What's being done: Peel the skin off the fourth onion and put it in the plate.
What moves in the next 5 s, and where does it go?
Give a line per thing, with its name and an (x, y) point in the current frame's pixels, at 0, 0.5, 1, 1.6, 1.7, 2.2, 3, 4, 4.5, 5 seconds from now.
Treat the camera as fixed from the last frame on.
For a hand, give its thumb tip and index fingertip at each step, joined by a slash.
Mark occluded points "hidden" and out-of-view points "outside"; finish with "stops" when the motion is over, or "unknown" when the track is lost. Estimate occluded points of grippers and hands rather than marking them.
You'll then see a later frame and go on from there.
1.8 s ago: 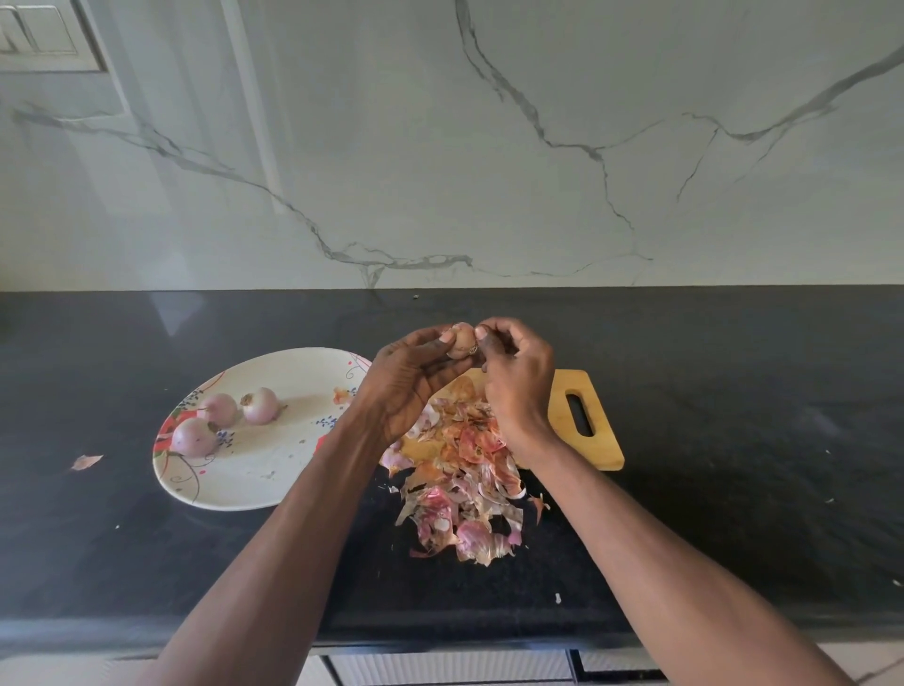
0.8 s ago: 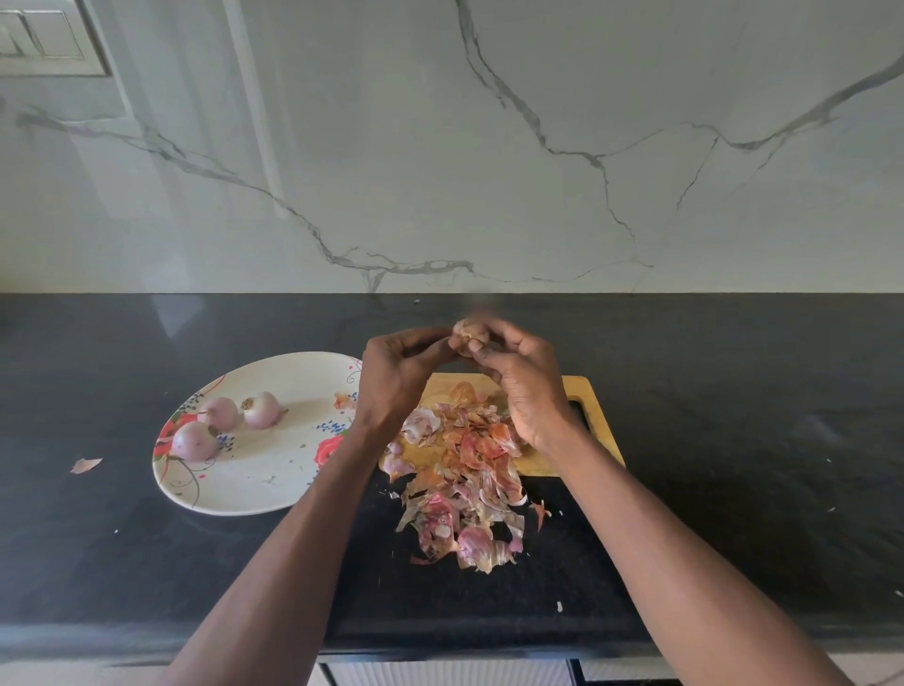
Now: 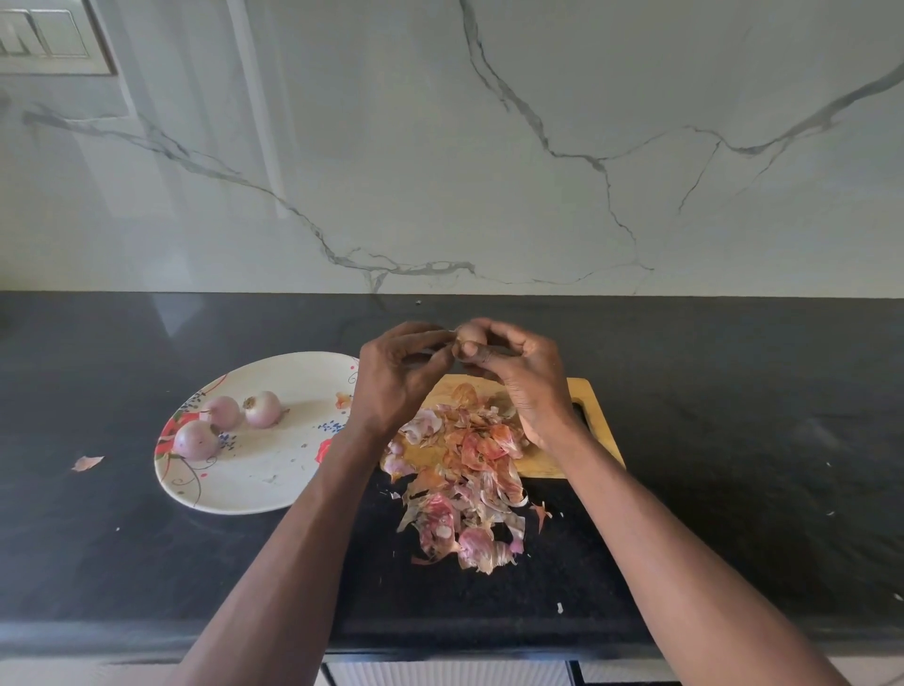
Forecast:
small red onion: (470, 339) (463, 338) (471, 335) (476, 336) (477, 344) (469, 350) (476, 345) (468, 344) (462, 348) (451, 354)
left hand: (450, 345)/(450, 333) (437, 337)/(441, 340) (422, 338)/(427, 364) (436, 340)/(444, 328) (441, 332)/(447, 319) (455, 341)/(460, 326) (458, 345)/(462, 332) (443, 340)/(452, 335) (443, 336)/(452, 346) (429, 336)/(440, 360)
right hand: (461, 354)/(471, 322) (457, 356)/(463, 322) (471, 352)/(471, 321) (487, 341)/(473, 323) (483, 339)/(468, 321) (474, 339)/(466, 342) (488, 329)/(470, 339) (475, 336)/(462, 334) (456, 355)/(465, 341) (446, 356)/(446, 345)

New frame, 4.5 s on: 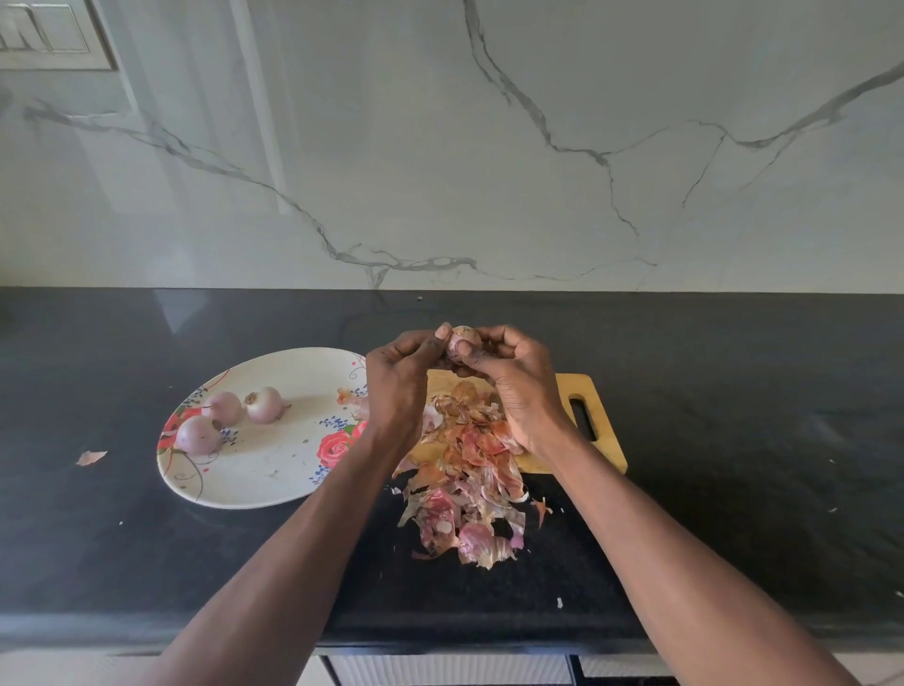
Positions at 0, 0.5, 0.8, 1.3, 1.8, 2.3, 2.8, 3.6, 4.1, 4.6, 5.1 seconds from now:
small red onion: (463, 344) (452, 350) (454, 347) (462, 350) (446, 352) (468, 343) (464, 344) (470, 343) (466, 353) (458, 359) (462, 345)
left hand: (444, 332)/(453, 342) (430, 332)/(441, 356) (432, 331)/(436, 354) (452, 340)/(457, 334) (426, 334)/(439, 340) (448, 351)/(454, 329) (438, 346)/(444, 348) (453, 348)/(460, 338) (443, 353)/(453, 357) (444, 350)/(448, 336) (456, 359)/(461, 336)
right hand: (456, 351)/(466, 337) (447, 352)/(447, 341) (442, 360)/(443, 333) (453, 365)/(462, 333) (444, 376)/(451, 338) (454, 367)/(468, 329) (451, 366)/(465, 325) (456, 357)/(471, 339) (454, 364)/(466, 350) (465, 353)/(464, 356) (464, 356)/(468, 330)

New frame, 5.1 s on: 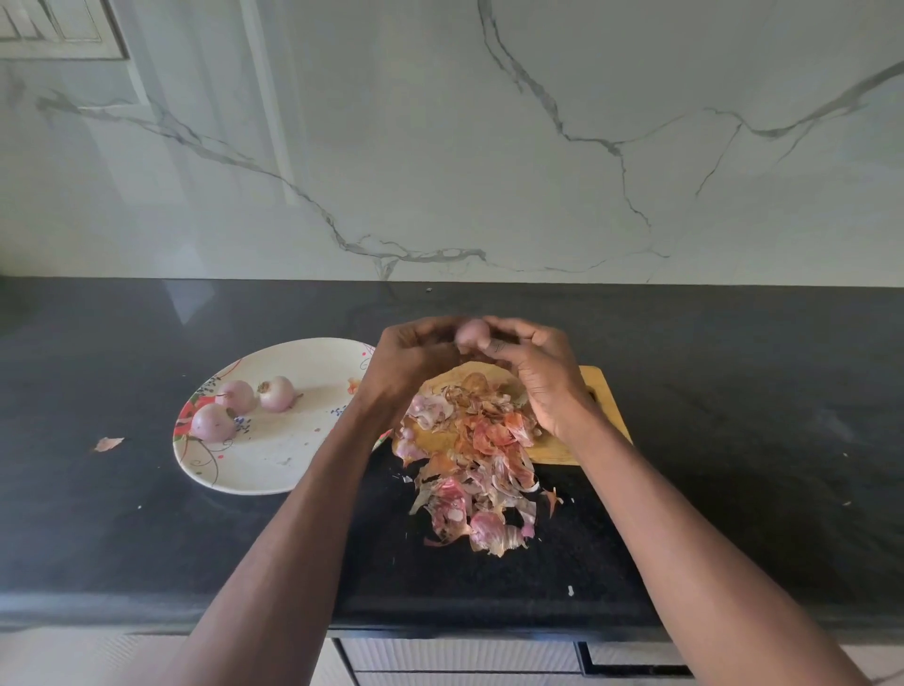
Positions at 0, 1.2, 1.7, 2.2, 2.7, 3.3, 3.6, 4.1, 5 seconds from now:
small red onion: (473, 335) (452, 329) (457, 341) (452, 339) (460, 341) (459, 345) (462, 347) (456, 334) (472, 331)
left hand: (467, 350)/(472, 326) (433, 339)/(456, 321) (449, 335)/(466, 329) (442, 345)/(455, 327) (458, 342)/(463, 330) (455, 343)/(462, 338) (460, 346)/(467, 340) (446, 347)/(455, 323) (466, 332)/(462, 313)
right hand: (476, 347)/(479, 321) (468, 343)/(472, 341) (470, 346)/(467, 358) (471, 336)/(468, 338) (479, 339)/(472, 346) (471, 343)/(473, 327) (481, 343)/(479, 343) (466, 333)/(476, 328) (477, 339)/(479, 316)

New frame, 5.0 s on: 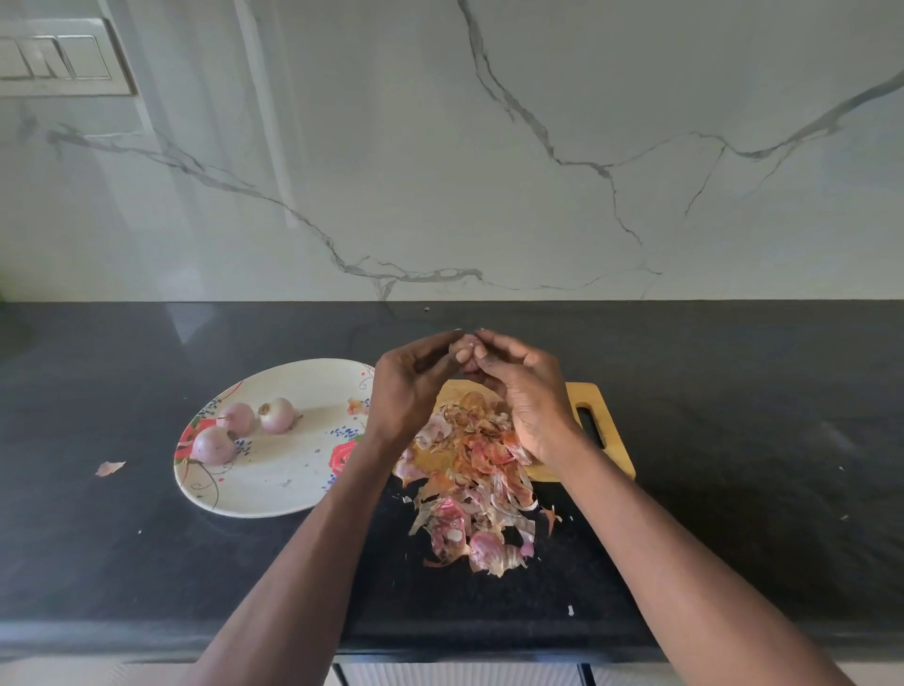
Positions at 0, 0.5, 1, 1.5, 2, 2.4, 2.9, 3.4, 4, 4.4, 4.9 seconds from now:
small red onion: (469, 351) (470, 350) (475, 347) (468, 353) (469, 360) (465, 359) (467, 354) (475, 362) (477, 367) (474, 366) (477, 350)
left hand: (462, 352)/(459, 333) (450, 351)/(454, 339) (458, 358)/(460, 345) (444, 360)/(451, 349) (445, 361)/(453, 359) (440, 359)/(451, 353) (453, 356)/(458, 338) (454, 364)/(458, 355) (458, 368)/(460, 369) (453, 363)/(456, 368) (453, 358)/(462, 332)

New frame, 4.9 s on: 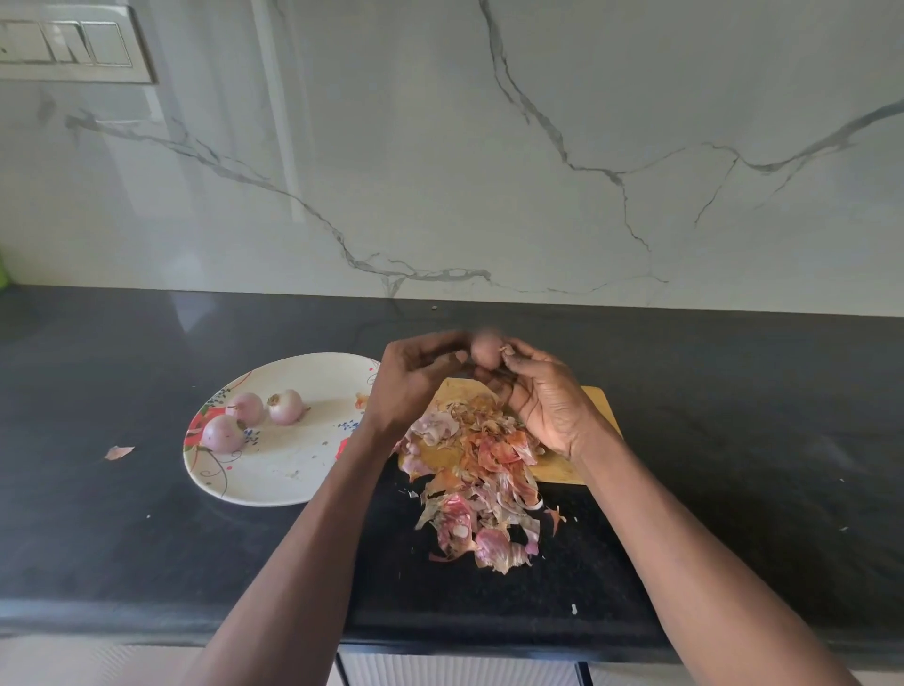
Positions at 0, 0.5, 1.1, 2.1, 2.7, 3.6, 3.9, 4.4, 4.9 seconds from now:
left hand: (464, 356)/(474, 330) (468, 356)/(467, 340) (462, 348)/(470, 336) (470, 356)/(474, 345) (467, 354)/(473, 345) (466, 361)/(471, 368) (465, 356)/(466, 362) (436, 366)/(441, 380) (456, 357)/(459, 339)

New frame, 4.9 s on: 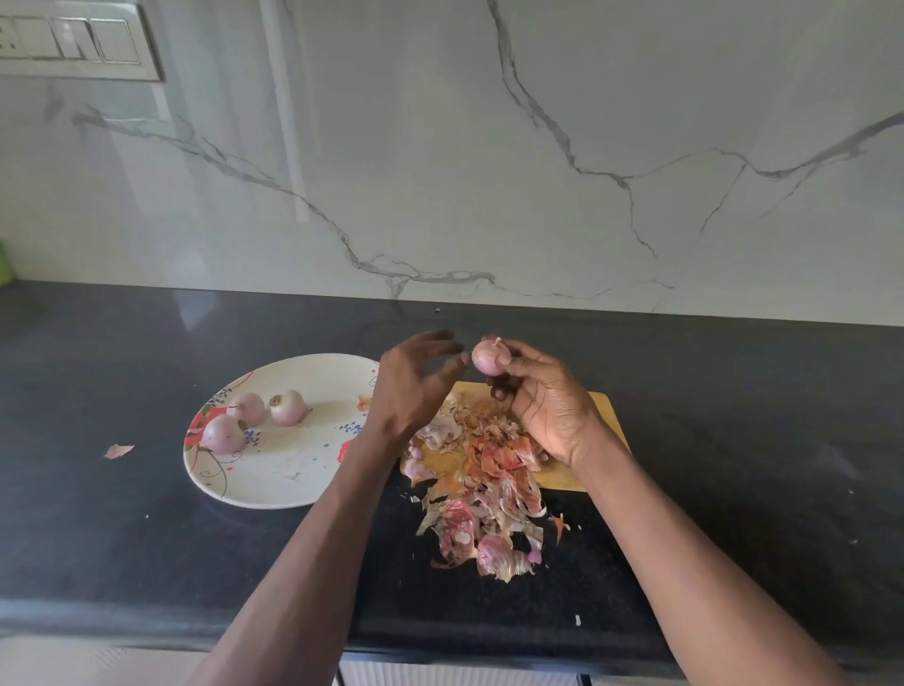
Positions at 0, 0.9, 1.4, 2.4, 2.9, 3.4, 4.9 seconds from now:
small red onion: (490, 356) (487, 355) (487, 348) (487, 353) (486, 354) (473, 365) (483, 360)

